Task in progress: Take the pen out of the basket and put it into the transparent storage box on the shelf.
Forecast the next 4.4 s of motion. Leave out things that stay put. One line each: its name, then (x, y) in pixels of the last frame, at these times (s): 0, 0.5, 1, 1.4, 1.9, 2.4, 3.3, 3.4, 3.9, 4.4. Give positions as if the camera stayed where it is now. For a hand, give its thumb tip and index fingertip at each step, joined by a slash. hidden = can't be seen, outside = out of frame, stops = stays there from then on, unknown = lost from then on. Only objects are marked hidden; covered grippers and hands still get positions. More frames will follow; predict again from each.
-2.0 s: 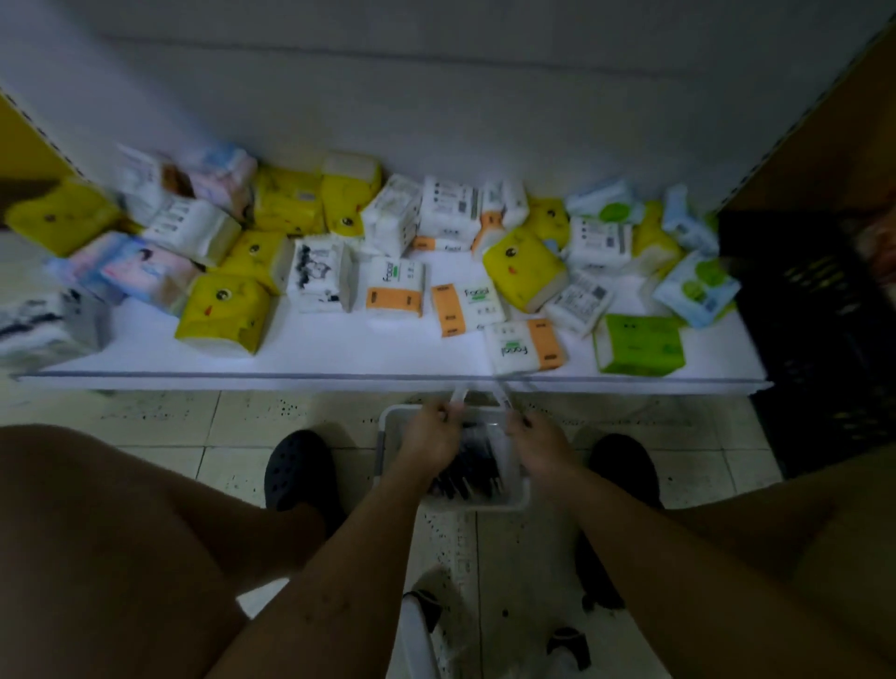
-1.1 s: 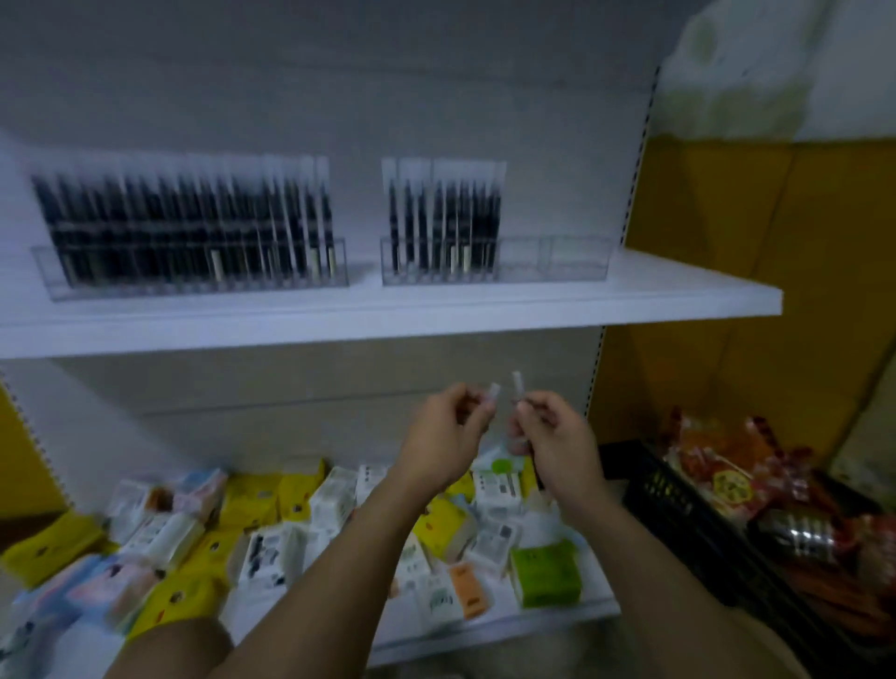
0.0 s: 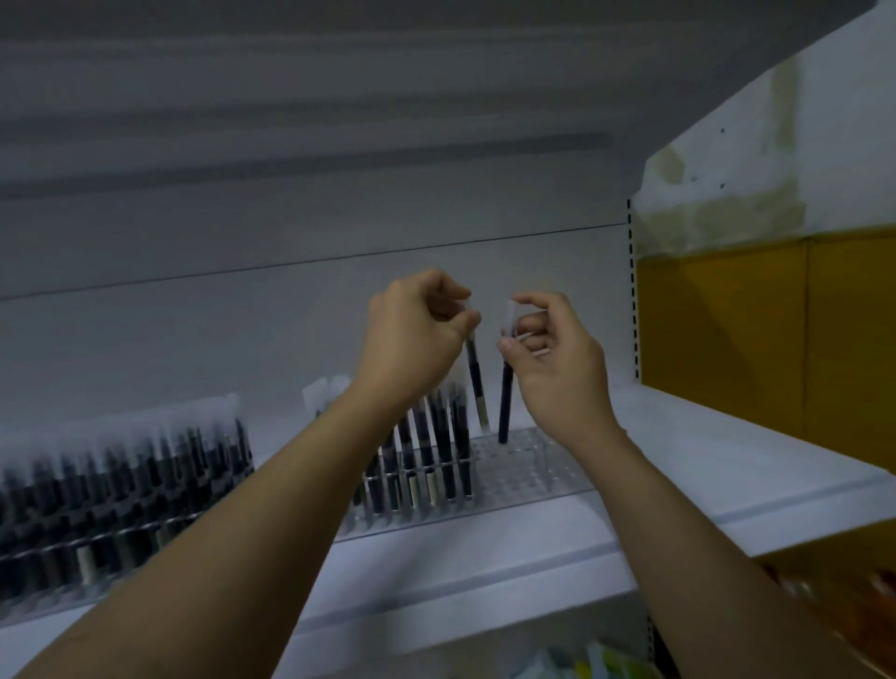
black pen with cream end: (476, 375) (471, 383) (470, 406) (470, 418) hidden hidden hidden hidden hidden hidden
black pen with clear cap: (507, 381) (497, 401) (487, 419) (489, 425) (489, 425) (489, 425) (489, 425) (489, 425) hidden hidden
left hand: (478, 307)/(469, 297) (481, 331)/(473, 326) (464, 340)/(466, 344) (458, 353)/(465, 359) (475, 362)/(471, 335) (435, 526)/(436, 467) outside outside outside outside
right hand: (498, 336)/(511, 297) (494, 366)/(497, 327) (489, 396)/(465, 338) (499, 419)/(479, 340) (488, 446)/(507, 341) (448, 560)/(454, 436) outside outside outside outside

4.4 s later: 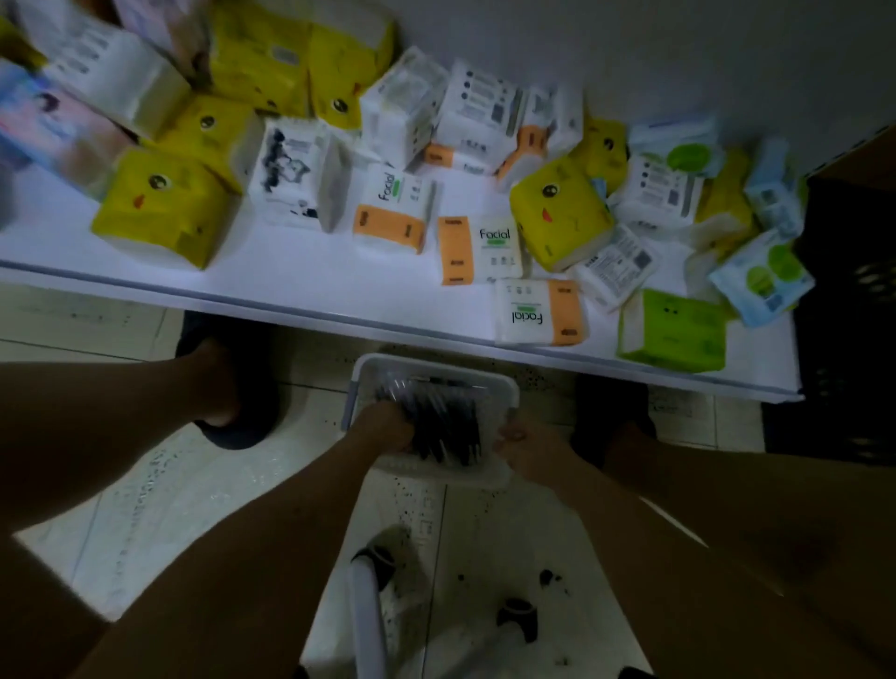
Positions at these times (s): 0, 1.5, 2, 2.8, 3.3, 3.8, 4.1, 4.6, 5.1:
black pen with cream end: hidden hidden (397, 394) (397, 413) (421, 396) (480, 372) (801, 392) hidden hidden
black pen with clear cap: hidden hidden hidden hidden (475, 431) (553, 428) (891, 424) hidden hidden
left hand: (412, 424)/(408, 434) (422, 399)/(429, 391) (408, 386)/(409, 357) (419, 401)/(423, 401) (446, 390)/(444, 392) (509, 340)/(509, 333) outside unknown
right hand: (494, 445)/(494, 436) (473, 456)/(472, 457) (428, 435)/(436, 413) (459, 427)/(461, 438) (474, 430)/(479, 414) (543, 383)/(561, 334) outside unknown

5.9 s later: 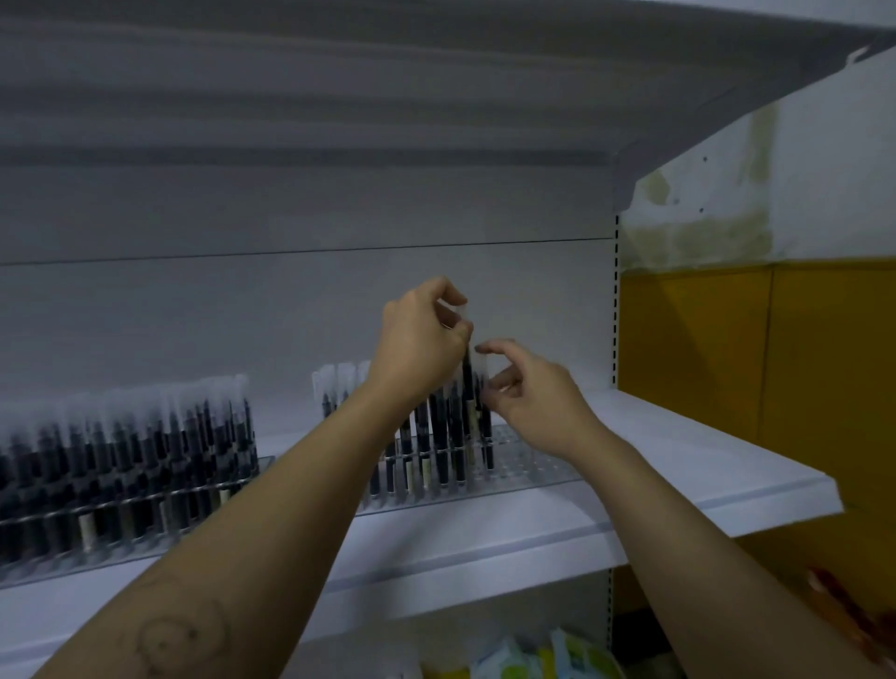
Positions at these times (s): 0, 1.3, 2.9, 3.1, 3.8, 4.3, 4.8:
left hand: (467, 315)/(465, 303) (450, 418)/(448, 373) outside outside unknown
right hand: (479, 388)/(470, 346) (470, 460)/(474, 371) outside outside outside outside outside

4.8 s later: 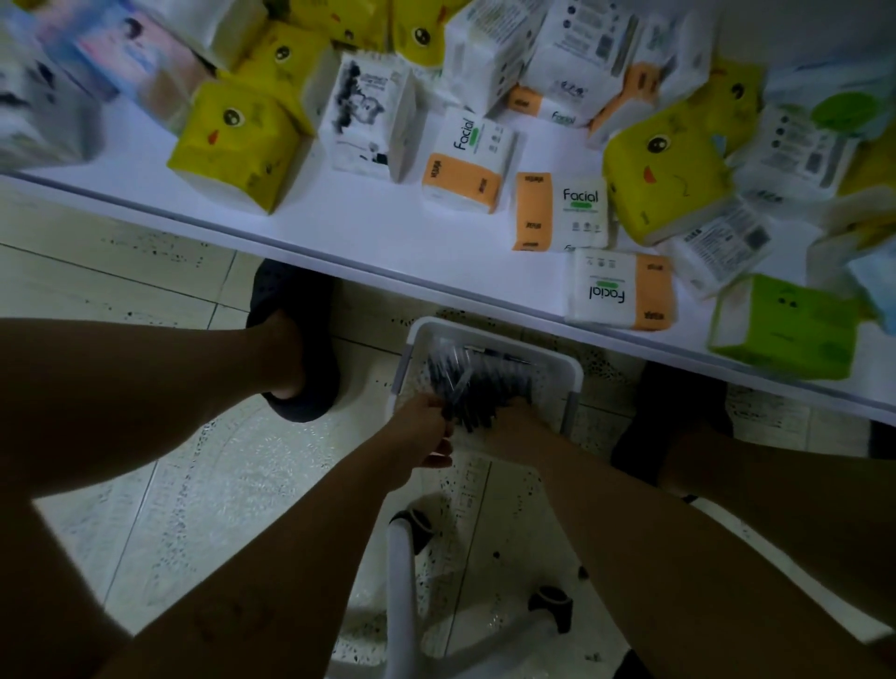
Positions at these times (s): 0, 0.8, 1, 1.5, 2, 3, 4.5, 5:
black pen with clear cap: (448, 413) (491, 384) (503, 346) hidden hidden hidden hidden hidden
black pen with clear cap: hidden (551, 386) (601, 354) hidden hidden hidden hidden hidden
left hand: (440, 422)/(452, 401) (501, 376)/(504, 381) (504, 345)/(512, 365) unknown
right hand: (486, 432)/(498, 415) (545, 395)/(533, 410) (604, 371)/(580, 385) unknown

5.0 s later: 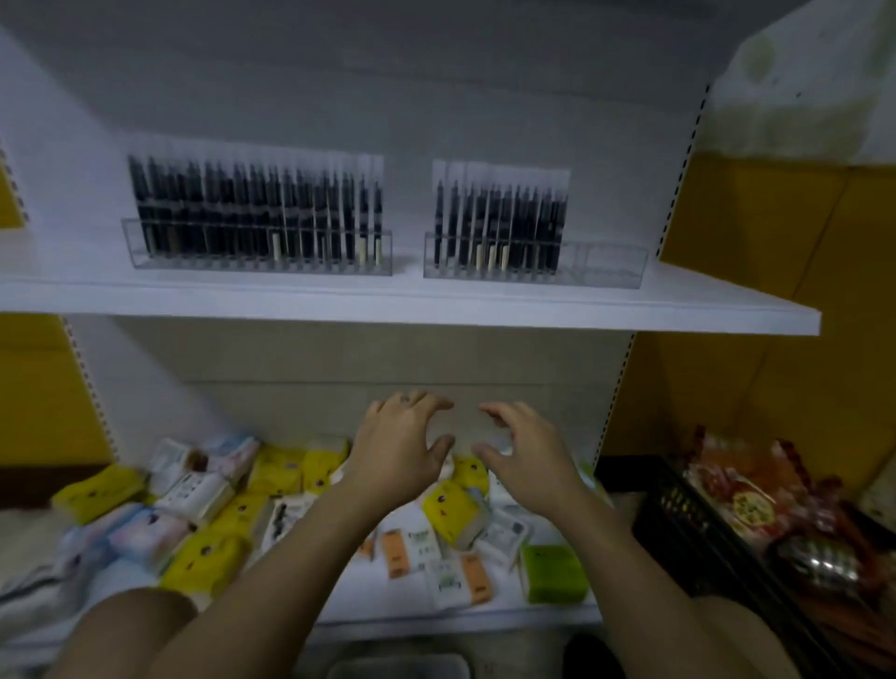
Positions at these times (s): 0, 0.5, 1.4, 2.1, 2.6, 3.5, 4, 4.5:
left hand: (456, 429)/(452, 395) (417, 585)/(411, 550) outside outside outside outside outside/(348, 669) outside
right hand: (471, 437)/(476, 400) (439, 594)/(442, 557) outside outside outside outside outside outside

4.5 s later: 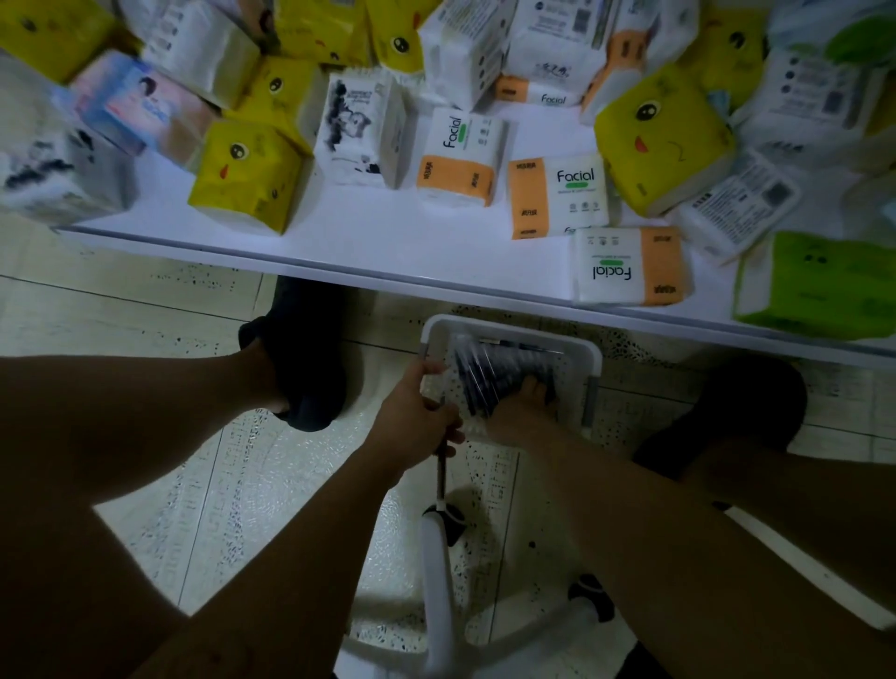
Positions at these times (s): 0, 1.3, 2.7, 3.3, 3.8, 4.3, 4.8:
black pen with clear cap: (442, 448) (692, 266) hidden hidden hidden hidden hidden
left hand: (453, 407)/(448, 370) outside unknown
right hand: (488, 422)/(531, 373) outside/(868, 177) unknown

